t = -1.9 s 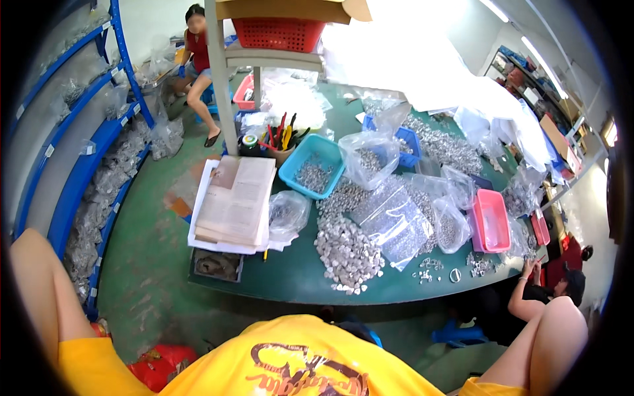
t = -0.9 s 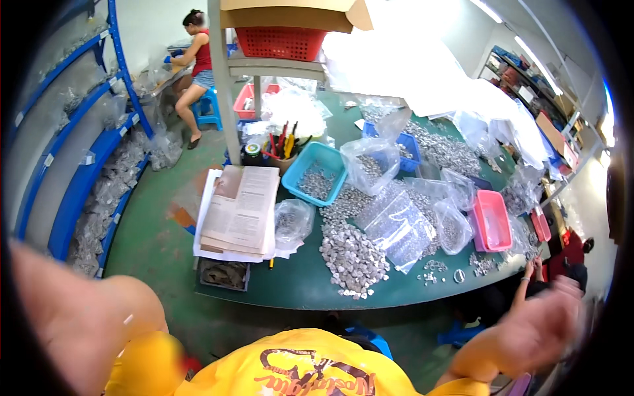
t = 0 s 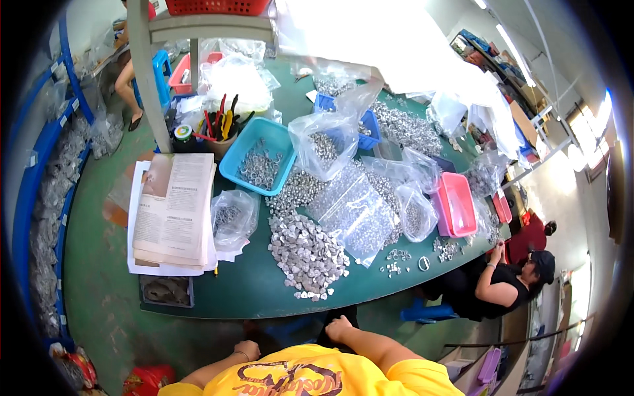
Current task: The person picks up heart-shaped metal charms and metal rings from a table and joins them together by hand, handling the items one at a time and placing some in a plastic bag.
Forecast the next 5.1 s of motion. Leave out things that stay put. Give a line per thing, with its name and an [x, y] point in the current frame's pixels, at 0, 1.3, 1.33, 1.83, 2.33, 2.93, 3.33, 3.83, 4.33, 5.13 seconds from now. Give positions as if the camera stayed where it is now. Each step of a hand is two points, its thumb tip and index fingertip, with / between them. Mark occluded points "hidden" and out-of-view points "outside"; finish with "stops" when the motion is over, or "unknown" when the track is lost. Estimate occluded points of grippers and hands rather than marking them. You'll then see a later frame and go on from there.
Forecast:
clear zip plastic bag: [354, 213] [354, 213] [354, 213] [354, 213] [354, 213] [354, 213] [354, 213] [350, 214] [352, 219] [381, 216]
left hand: [260, 354]/[256, 351] [304, 326]/[301, 325] [303, 323]/[300, 322] [300, 320]/[297, 318] [294, 302]/[289, 299] [288, 328]/[284, 319] [340, 304]/[340, 294] [345, 294]/[344, 281] [360, 297]/[348, 267] [367, 279]/[368, 255]
right hand: [331, 335]/[330, 333] [362, 248]/[359, 229] [362, 247]/[358, 230] [364, 255]/[359, 238] [363, 243]/[360, 235] [364, 260]/[366, 256] [358, 267]/[358, 261] [352, 267]/[354, 260] [382, 237]/[379, 236] [404, 236]/[414, 225]

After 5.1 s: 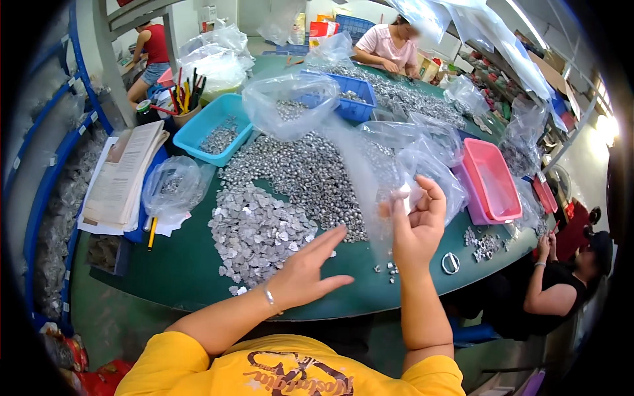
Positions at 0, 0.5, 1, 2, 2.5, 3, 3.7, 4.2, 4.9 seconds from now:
clear zip plastic bag: [374, 183] [283, 227] [268, 267] [227, 268] [273, 360] [252, 298] [319, 183] [313, 192] [313, 192]
handful of silver heart-shaped charms: hidden hidden hidden hidden [312, 268] [332, 254] [340, 266] [312, 261] [319, 268]
left hand: [345, 277]/[344, 236] [184, 215]/[197, 212] [177, 270]/[178, 266] [248, 377]/[234, 353] [221, 384]/[234, 376] [191, 314]/[196, 313] [287, 221]/[306, 214] [292, 272]/[297, 263] [291, 300]/[299, 296]
right hand: [398, 197]/[414, 177] [307, 267]/[343, 214] [313, 310]/[311, 325] [282, 313]/[286, 295] outside/[334, 383] [341, 254]/[340, 252] [352, 276]/[346, 270] [323, 278]/[324, 271] [328, 285]/[329, 282]

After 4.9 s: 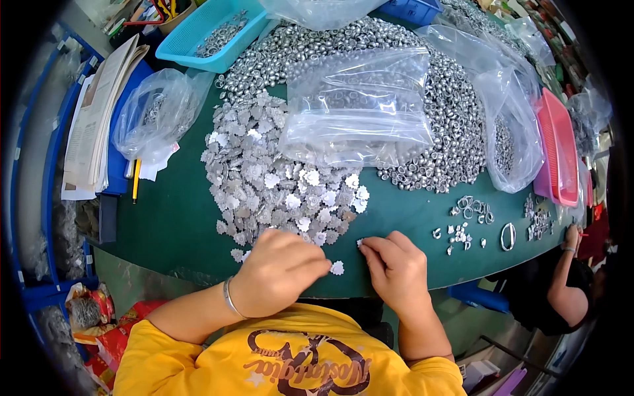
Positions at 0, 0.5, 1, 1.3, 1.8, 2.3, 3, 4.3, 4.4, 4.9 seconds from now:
handful of silver heart-shaped charms: [361, 243] [388, 266] [384, 253] [380, 255] [372, 260] [363, 264] hidden hidden hidden [340, 258]
handful of silver heart-shaped charms: [337, 267] [346, 274] [283, 263] [243, 251] hidden hidden hidden hidden hidden [312, 265]
left hand: [313, 270]/[325, 268] [336, 275]/[342, 273] [276, 253]/[287, 248] [277, 250]/[273, 242] [312, 257]/[316, 247] [315, 260]/[325, 251] [322, 265]/[325, 260] [323, 268]/[322, 263] [321, 266]/[321, 262] [304, 257]/[315, 250]
right hand: [365, 247]/[367, 244] [394, 256]/[384, 253] [358, 254]/[356, 247] [342, 254]/[341, 244] [346, 255]/[345, 250] [374, 254]/[361, 254] [362, 254]/[363, 249] [343, 251]/[338, 239] [336, 255]/[334, 242] [351, 259]/[353, 251]

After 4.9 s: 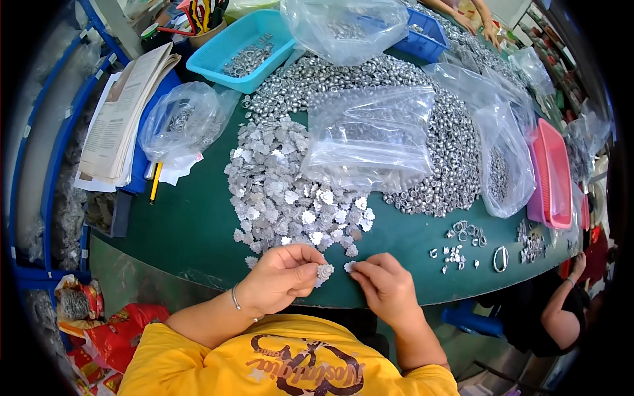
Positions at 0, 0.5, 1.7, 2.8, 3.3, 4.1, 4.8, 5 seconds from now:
handful of silver heart-shaped charms: [351, 266] [389, 281] [364, 269] hidden [338, 259] hidden hidden [310, 245]
handful of silver heart-shaped charms: [323, 273] [314, 275] hidden hidden [248, 267] [246, 256] [245, 248] [262, 247]
left hand: [315, 266]/[325, 261] [303, 268]/[315, 260] [288, 261]/[287, 257] [257, 260]/[255, 255] [249, 257]/[256, 250] [265, 249]/[267, 240] [266, 244]/[271, 242] [253, 249]/[265, 243]
right hand: [355, 273]/[358, 266] [376, 262]/[376, 259] [364, 256]/[359, 266] [318, 243]/[318, 240] [339, 239]/[328, 248] [310, 249]/[308, 243] [291, 254]/[290, 247] [310, 240]/[305, 240]

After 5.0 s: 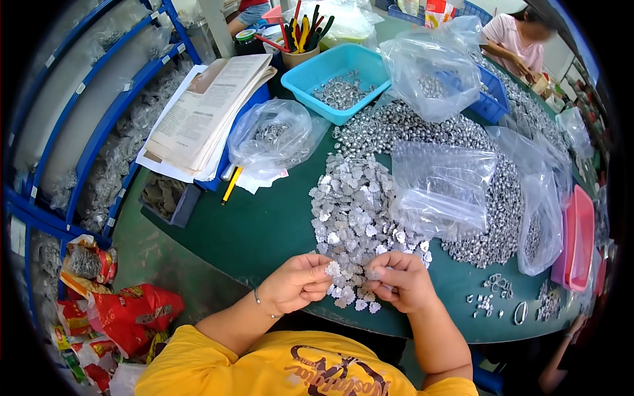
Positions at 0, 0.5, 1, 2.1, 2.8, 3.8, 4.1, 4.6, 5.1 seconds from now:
handful of silver heart-shaped charms: [375, 274] hidden hidden hidden hidden hidden hidden hidden [395, 271]
handful of silver heart-shaped charms: [332, 268] hidden hidden [282, 259] hidden [278, 275] [314, 273] [285, 277] [304, 289]
left hand: [324, 269]/[335, 266] [295, 254]/[301, 252] [309, 263]/[308, 258] [305, 258]/[302, 256] [322, 262]/[320, 258] [300, 273]/[299, 268] [312, 276]/[310, 273] [291, 261]/[293, 260] [325, 291]/[322, 289]
right hand: [377, 270]/[371, 270] [370, 291]/[373, 282] [380, 276]/[382, 272] [334, 279]/[339, 277] [336, 280]/[336, 273] [348, 279]/[349, 279] [335, 277]/[335, 276] [342, 294]/[344, 288] [385, 257]/[381, 256]

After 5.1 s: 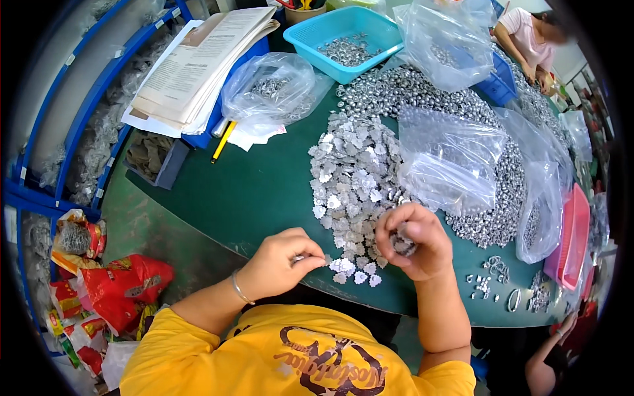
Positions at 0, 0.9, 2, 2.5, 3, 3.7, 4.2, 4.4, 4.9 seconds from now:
handful of silver heart-shaped charms: [402, 242] [400, 271] hidden [421, 280] [385, 284] [412, 283] [390, 285] [419, 273] [393, 285]
handful of silver heart-shaped charms: [298, 258] hidden hidden [347, 256] [338, 255] [319, 251] [306, 233] hidden hidden
left hand: [321, 261]/[318, 258] [336, 264]/[335, 262] [347, 265]/[349, 254] [342, 257]/[342, 251] [333, 259]/[333, 253] [330, 253]/[332, 256] [333, 234]/[330, 227] [338, 243]/[336, 232] [334, 237]/[334, 234]
right hand: [393, 226]/[388, 224] [403, 255]/[394, 255] [391, 274]/[394, 269] [418, 269]/[415, 270] [371, 274]/[374, 268] [400, 283]/[399, 280] [372, 270]/[375, 267] [418, 261]/[420, 256] [374, 277]/[375, 273]

